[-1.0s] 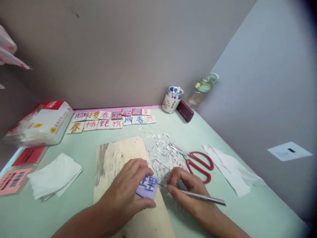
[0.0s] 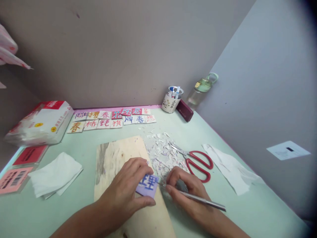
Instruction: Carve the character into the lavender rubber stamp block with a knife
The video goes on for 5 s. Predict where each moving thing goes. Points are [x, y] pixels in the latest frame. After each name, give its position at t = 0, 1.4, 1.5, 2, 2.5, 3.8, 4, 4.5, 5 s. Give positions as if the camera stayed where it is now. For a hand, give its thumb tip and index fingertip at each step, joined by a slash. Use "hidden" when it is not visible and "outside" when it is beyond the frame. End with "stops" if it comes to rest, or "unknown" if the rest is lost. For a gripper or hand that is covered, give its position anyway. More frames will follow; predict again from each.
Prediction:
silver craft knife: [192, 197] [186, 196] [184, 199] [181, 202] [185, 201] [179, 210] [180, 210] [181, 213] [176, 213]
left hand: [148, 198]/[153, 178] [145, 195]/[150, 177] [146, 197]/[150, 177] [144, 200]/[149, 176] [144, 201]/[149, 177] [148, 198]/[149, 177] [148, 198]/[149, 176] [147, 199]/[149, 178] [142, 195]/[151, 180]
right hand: [168, 185]/[174, 193] [161, 192]/[159, 200] [157, 192]/[157, 199] [156, 193]/[154, 200] [159, 190]/[159, 197] [156, 192]/[154, 203] [156, 193]/[154, 203] [156, 194]/[155, 206] [153, 199]/[155, 210]

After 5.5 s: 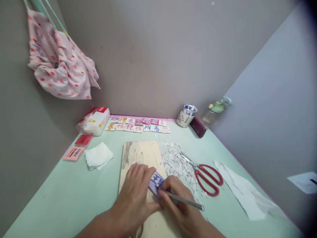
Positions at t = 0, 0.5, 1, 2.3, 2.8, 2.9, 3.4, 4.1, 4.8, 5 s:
silver craft knife: [181, 199] [184, 202] [185, 202] [185, 200] [184, 201] [184, 201] [185, 201] [187, 203] [189, 209] [190, 211]
left hand: [153, 197]/[157, 174] [151, 193]/[157, 174] [148, 193]/[156, 172] [148, 194]/[156, 174] [148, 193]/[156, 174] [148, 194]/[156, 174] [148, 193]/[156, 174] [147, 193]/[156, 174] [148, 198]/[156, 177] [147, 193]/[157, 175]
right hand: [164, 190]/[164, 197] [165, 190]/[163, 195] [165, 190]/[163, 195] [167, 190]/[163, 194] [166, 190]/[163, 196] [166, 191]/[164, 198] [167, 191]/[164, 197] [168, 194]/[168, 200] [170, 196]/[170, 204] [170, 200]/[172, 206]

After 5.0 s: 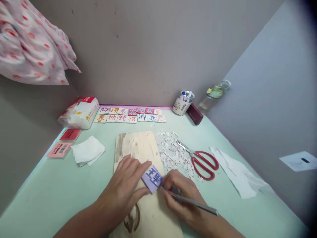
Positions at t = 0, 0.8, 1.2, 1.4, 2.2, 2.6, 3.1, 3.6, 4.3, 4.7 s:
lavender rubber stamp block: [153, 179] [153, 182] [151, 183] [151, 182] [151, 181] [150, 181] [151, 181] [151, 181] [150, 191] [150, 191]
silver craft knife: [187, 200] [190, 205] [186, 197] [187, 196] [190, 197] [190, 199] [194, 199] [192, 203] [191, 204] [191, 211]
left hand: [143, 184]/[153, 166] [146, 190]/[160, 173] [144, 185]/[157, 174] [143, 184]/[156, 173] [146, 186]/[155, 176] [146, 186]/[153, 176] [147, 187]/[154, 175] [147, 187]/[154, 176] [145, 207]/[154, 181] [148, 205]/[153, 180]
right hand: [167, 190]/[169, 196] [168, 191]/[172, 201] [169, 188]/[173, 197] [169, 188]/[171, 194] [169, 186]/[172, 192] [169, 187]/[172, 195] [171, 184]/[178, 196] [169, 186]/[176, 198] [167, 186]/[174, 197] [167, 190]/[173, 200]

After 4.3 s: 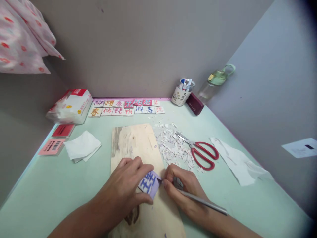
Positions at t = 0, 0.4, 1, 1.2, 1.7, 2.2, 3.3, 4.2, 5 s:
silver craft knife: [191, 196] [191, 203] [192, 209] [192, 211] [192, 213] [192, 209] [188, 217] [156, 191] [175, 217]
left hand: [145, 199]/[153, 173] [148, 197]/[152, 173] [148, 196]/[152, 173] [148, 196]/[152, 173] [148, 196]/[151, 173] [144, 190]/[149, 175] [144, 190]/[147, 179] [144, 191]/[149, 175] [148, 181]/[150, 190]
right hand: [166, 179]/[174, 189] [167, 183]/[172, 192] [166, 185]/[172, 198] [165, 186]/[171, 199] [165, 189]/[170, 201] [166, 186]/[173, 199] [165, 190]/[170, 202] [158, 209]/[160, 220] [165, 195]/[167, 215]

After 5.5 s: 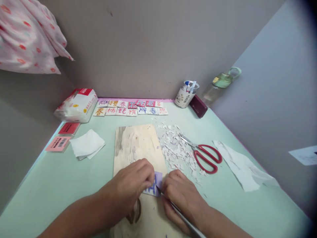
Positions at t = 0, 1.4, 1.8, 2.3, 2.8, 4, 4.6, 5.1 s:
lavender rubber stamp block: [154, 184] [152, 184] [152, 184] [152, 184] [153, 182] [162, 210] [155, 211] [151, 208]
silver craft knife: [181, 216] [191, 204] [192, 204] [190, 211] [198, 190] [204, 207] [196, 209] [191, 207]
left hand: [147, 177]/[148, 188] [148, 196]/[155, 175] [147, 194]/[154, 175] [147, 195]/[154, 176] [146, 186]/[159, 173] [163, 215]/[155, 176] [161, 209]/[152, 180] [154, 209]/[152, 181]
right hand: [168, 193]/[169, 210] [168, 181]/[173, 191] [167, 181]/[173, 192] [167, 187]/[171, 196] [172, 174]/[177, 178] [177, 206]/[169, 188] [169, 211]/[164, 190] [160, 207]/[160, 188]

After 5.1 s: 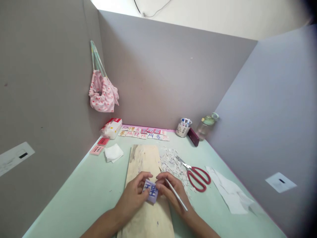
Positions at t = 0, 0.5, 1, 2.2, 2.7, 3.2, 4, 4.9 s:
lavender rubber stamp block: [151, 191] [152, 190] [149, 191] [152, 188] [152, 188] [151, 187] [152, 179] [153, 179]
left hand: [152, 192]/[153, 179] [153, 184]/[152, 178] [148, 190]/[154, 179] [150, 190]/[157, 182] [149, 187]/[157, 177] [148, 188]/[155, 176] [146, 177]/[151, 179] [148, 176]/[151, 179]
right hand: [156, 184]/[157, 181] [157, 180]/[158, 179] [155, 182]/[157, 180] [153, 182]/[156, 181] [155, 181]/[157, 180] [154, 178]/[157, 179] [156, 177]/[160, 179] [157, 175]/[161, 179]

